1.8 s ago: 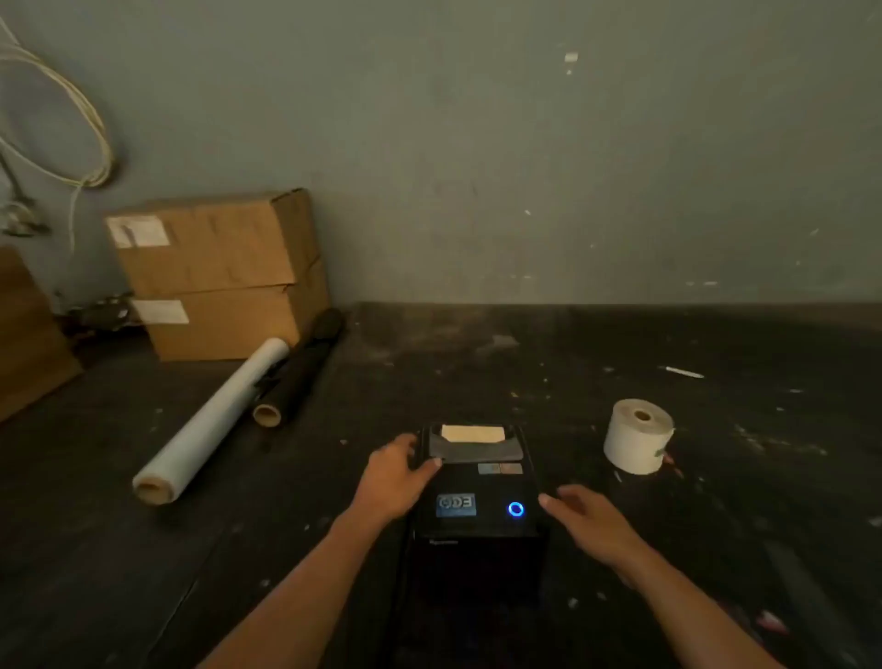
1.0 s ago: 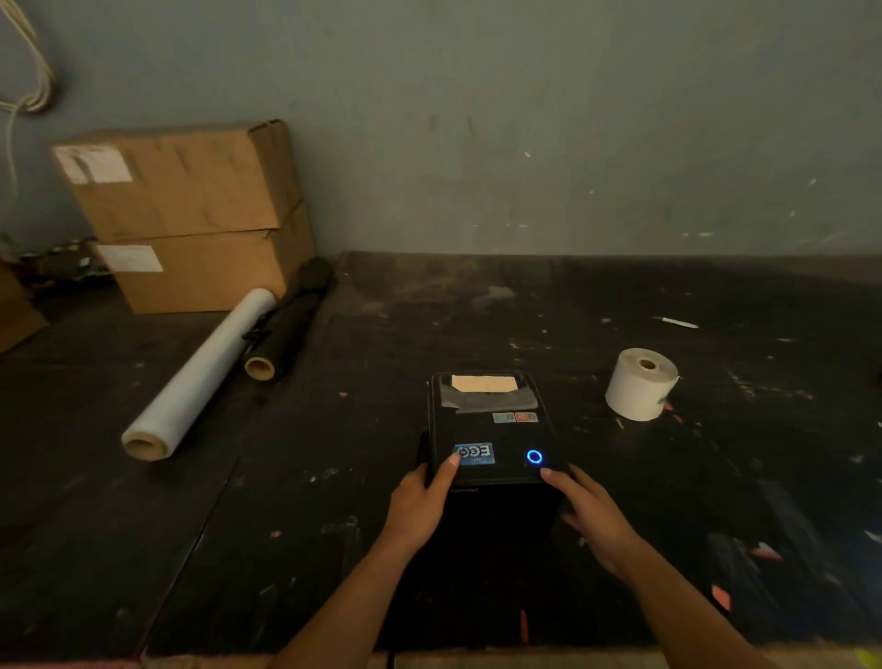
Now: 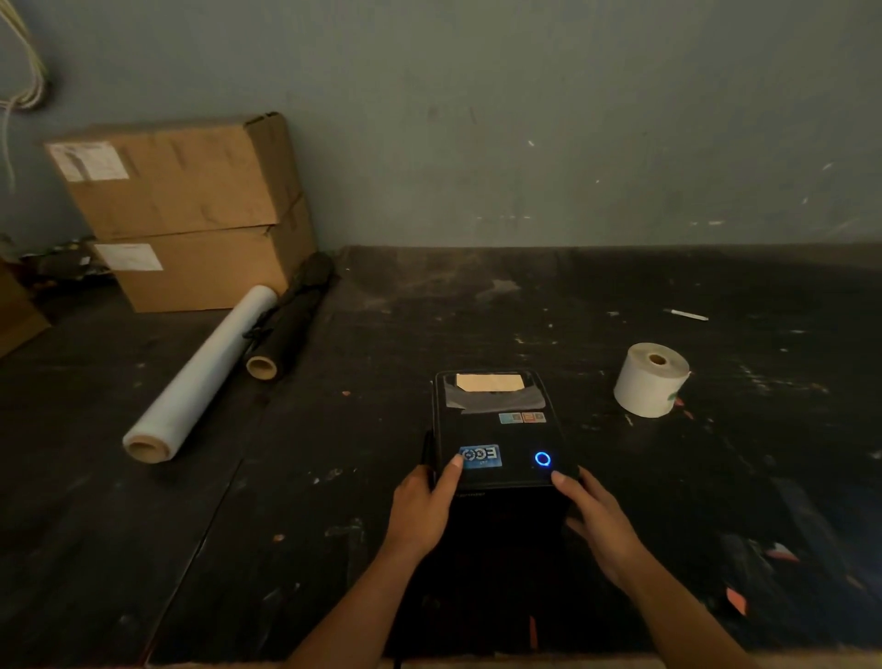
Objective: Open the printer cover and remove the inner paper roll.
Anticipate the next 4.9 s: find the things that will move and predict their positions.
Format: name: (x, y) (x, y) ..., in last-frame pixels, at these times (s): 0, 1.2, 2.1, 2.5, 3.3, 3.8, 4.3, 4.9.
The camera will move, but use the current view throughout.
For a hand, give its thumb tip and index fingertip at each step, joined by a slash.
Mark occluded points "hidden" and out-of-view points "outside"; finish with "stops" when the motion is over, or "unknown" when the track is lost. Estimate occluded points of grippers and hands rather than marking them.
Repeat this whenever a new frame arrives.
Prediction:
black label printer with hinged cover: (496, 441) (498, 427) (490, 362) (489, 364) (490, 381) stops
empty brown cardboard core: hidden hidden (491, 420) (491, 420) (491, 420) (490, 420) (490, 418) (538, 390)
black roll spindle with end plate: hidden hidden hidden hidden (526, 415) (523, 416) (525, 413) (577, 396)
left hand: (459, 453)/(455, 470) (458, 372)/(446, 415) (447, 290)/(454, 325) (444, 280)/(435, 313) (465, 415)/(454, 403) (456, 418)/(458, 410) (451, 409)/(453, 417) (499, 359)/(506, 382)
right hand: (556, 474)/(565, 457) (552, 376)/(548, 401) (529, 285)/(527, 323) (526, 281)/(524, 316) (524, 414)/(526, 398) (518, 422)/(516, 405) (521, 418)/(517, 411) (576, 378)/(561, 388)

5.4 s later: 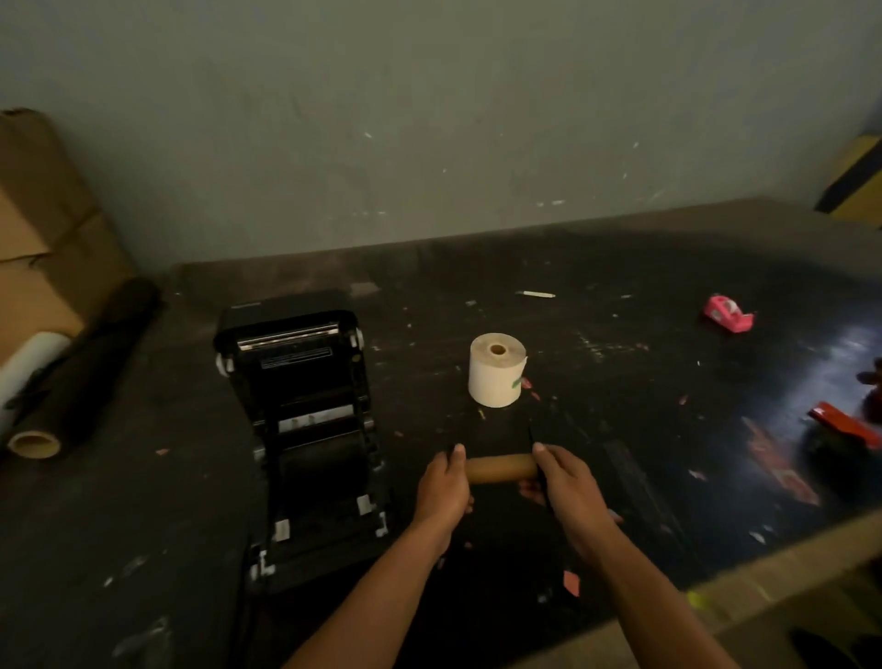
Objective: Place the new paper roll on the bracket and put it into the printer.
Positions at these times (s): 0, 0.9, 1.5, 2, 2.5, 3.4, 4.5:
empty brown cardboard core: (500, 469) (523, 458) (520, 448) (518, 443) (501, 467) (499, 485) (499, 489)
black roll spindle with end plate: (536, 466) (549, 437) (546, 424) (547, 425) (560, 457) (563, 466) hidden
black detachable spindle end plate: (460, 448) (453, 475) hidden hidden hidden hidden hidden
left hand: (455, 443)/(458, 455) (462, 478)/(437, 476) (489, 432)/(499, 450) (485, 427)/(488, 448) (492, 451)/(487, 466) (509, 490)/(484, 481) (506, 390)/(489, 369)
right hand: (534, 446)/(521, 446) (544, 430)/(537, 440) (542, 411)/(531, 420) (544, 413)/(536, 418) (585, 424)/(575, 431) (587, 436)/(586, 445) (497, 380)/(489, 353)

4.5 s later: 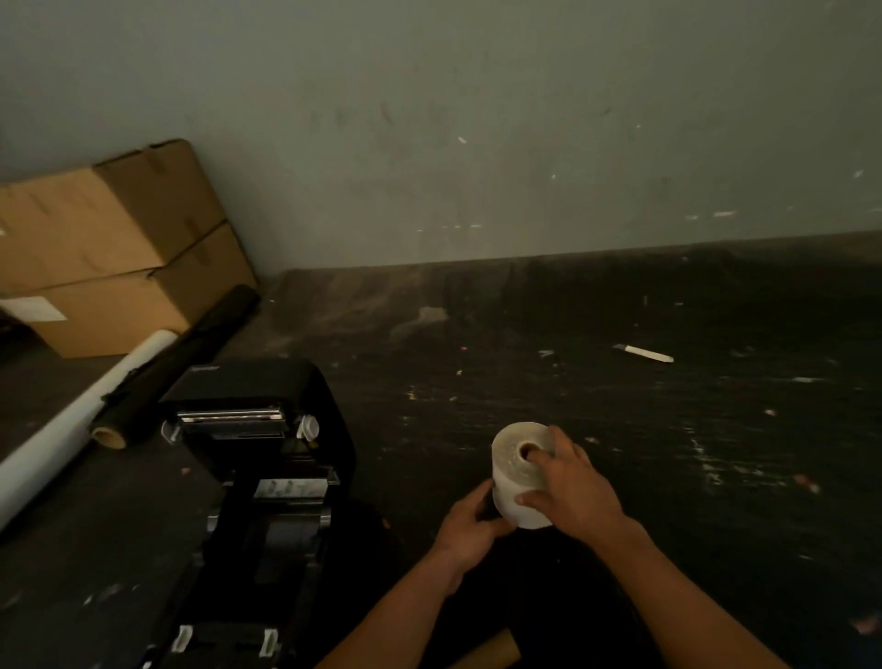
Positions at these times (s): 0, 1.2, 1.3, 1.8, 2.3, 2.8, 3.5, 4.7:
white paper roll: (524, 475) (527, 512) (521, 508) (507, 528) (501, 538) (510, 556) (512, 567) (468, 572)
strip of green tape: hidden (528, 488) (520, 479) (512, 501) (514, 518) (525, 538) (530, 549) (607, 567)
left hand: (519, 520)/(509, 476) (514, 491)/(495, 460) (508, 487)/(490, 464) (498, 503)/(478, 476) (499, 517)/(464, 471) (509, 531)/(467, 480) (515, 545)/(471, 492) (449, 550)/(437, 528)
right hand: (516, 497)/(520, 449) (555, 460)/(559, 486) (565, 450)/(577, 442) (514, 487)/(501, 467) (517, 506)/(507, 481) (521, 522)/(518, 517) (527, 517)/(524, 533) (610, 557)/(605, 540)

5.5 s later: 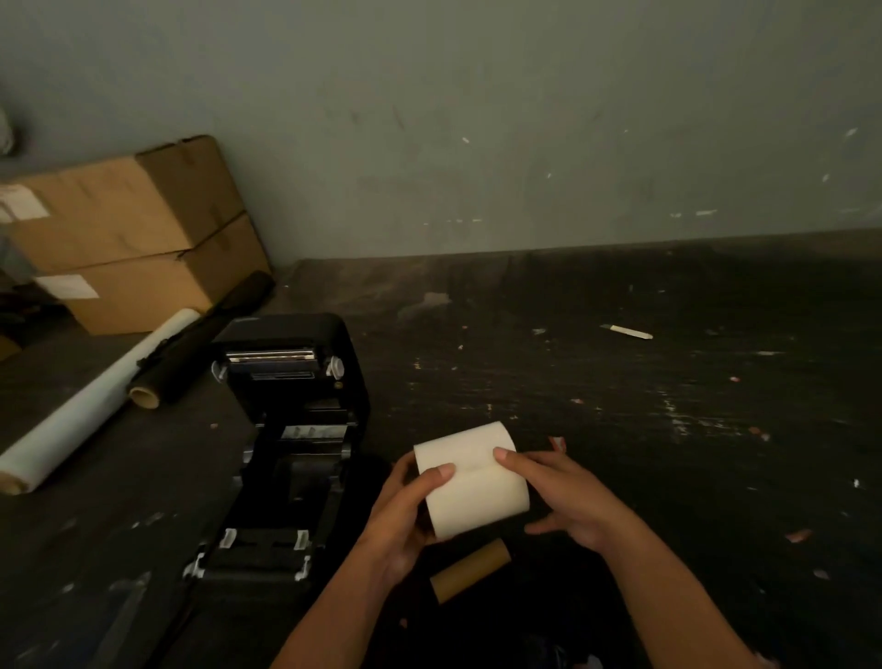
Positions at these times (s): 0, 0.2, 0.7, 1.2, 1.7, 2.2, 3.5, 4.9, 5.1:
white paper roll: (471, 480) (463, 477) (482, 472) (472, 491) (439, 507) (443, 492) (452, 478) (553, 488) (582, 491)
black roll spindle with end plate: hidden hidden hidden hidden (560, 563) (580, 462) (499, 456) (610, 460) (640, 465)
left hand: (454, 470)/(443, 449) (445, 472)/(440, 445) (451, 448)/(475, 456) (449, 474)/(454, 472) (416, 494)/(420, 486) (412, 478)/(420, 469) (422, 465)/(439, 455) (480, 470)/(463, 442) (457, 520)/(443, 486)
right hand: (494, 450)/(502, 458) (483, 456)/(483, 451) (508, 483)/(509, 455) (572, 491)/(590, 478) (583, 546)/(594, 561) (618, 451)/(636, 433) (503, 452)/(505, 443) (574, 483)/(588, 456) (602, 485)/(618, 461)

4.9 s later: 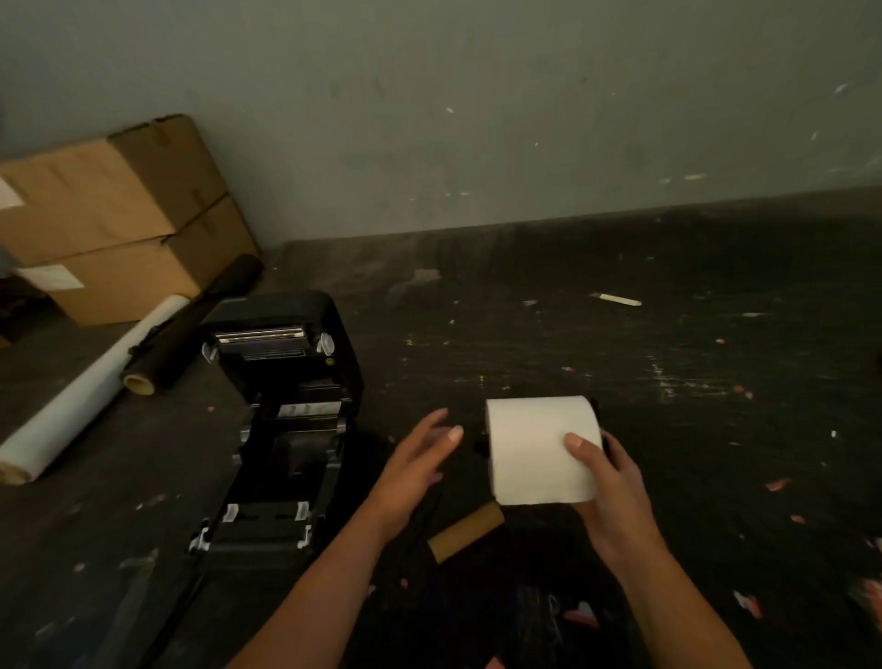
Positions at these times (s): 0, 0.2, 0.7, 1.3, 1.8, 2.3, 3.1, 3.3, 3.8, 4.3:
white paper roll: (542, 450) (570, 451) (568, 472) (537, 472) (486, 436) (461, 412) (415, 408) (382, 412) (290, 434) (238, 403)
black roll spindle with end plate: (597, 421) (626, 424) (621, 445) (590, 440) (538, 405) (515, 389) (466, 388) (427, 383) (323, 400) (279, 382)
black detachable spindle end plate: hidden hidden (421, 507) (413, 497) (406, 443) (410, 405) hidden hidden hidden hidden
left hand: (470, 435)/(454, 410) (452, 486)/(438, 454) (427, 521)/(413, 494) (410, 494)/(424, 476) (405, 413)/(419, 405) (408, 405)/(419, 384) (366, 388)/(385, 395) (346, 393)/(359, 394) (243, 423)/(255, 426) (200, 387)/(213, 394)
right hand: (561, 442)/(576, 418) (588, 444)/(605, 422) (583, 466)/(607, 442) (549, 465)/(580, 440) (491, 426)/(533, 406) (457, 402)/(520, 382) (414, 398)/(471, 364) (378, 399)/(434, 359) (331, 407)/(325, 404) (281, 385)/(278, 383)

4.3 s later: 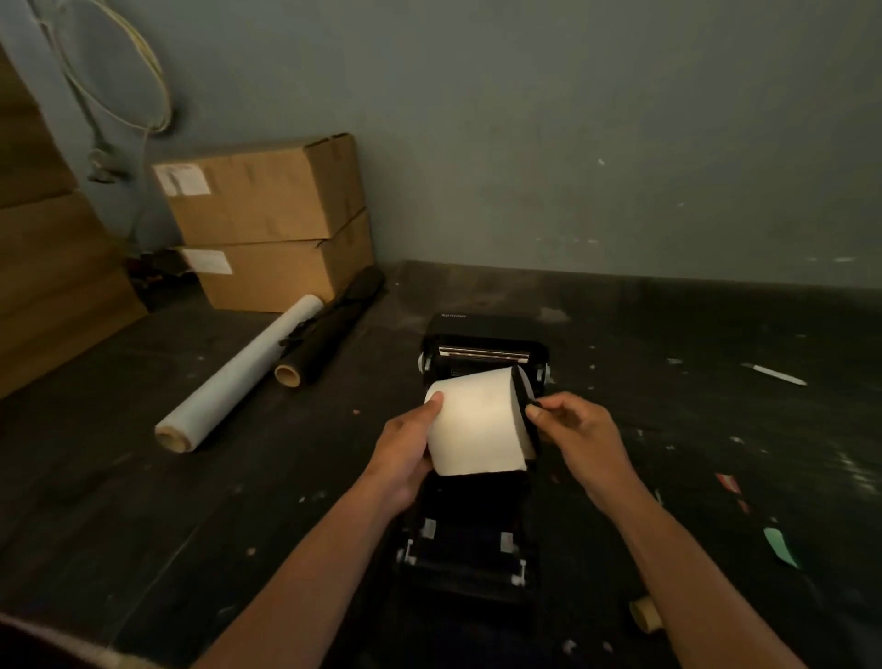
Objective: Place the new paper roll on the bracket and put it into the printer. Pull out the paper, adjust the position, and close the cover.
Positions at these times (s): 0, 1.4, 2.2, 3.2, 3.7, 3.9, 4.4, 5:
white paper roll: (478, 421) (479, 475) (477, 479) stops
black roll spindle with end plate: (525, 407) (527, 474) (525, 478) hidden hidden hidden hidden hidden
left hand: (442, 398)/(449, 406) (462, 458)/(457, 448) (460, 473)/(448, 444) (449, 499)/(443, 484) (445, 498)/(439, 493) (437, 509)/(437, 508) stops
right hand: (527, 410)/(524, 408) (526, 478)/(519, 466) (524, 488)/(519, 470) (494, 512)/(503, 514) (498, 502)/(512, 486) (493, 515)/(512, 488) (497, 517)/(509, 488) (507, 519)/(506, 499)

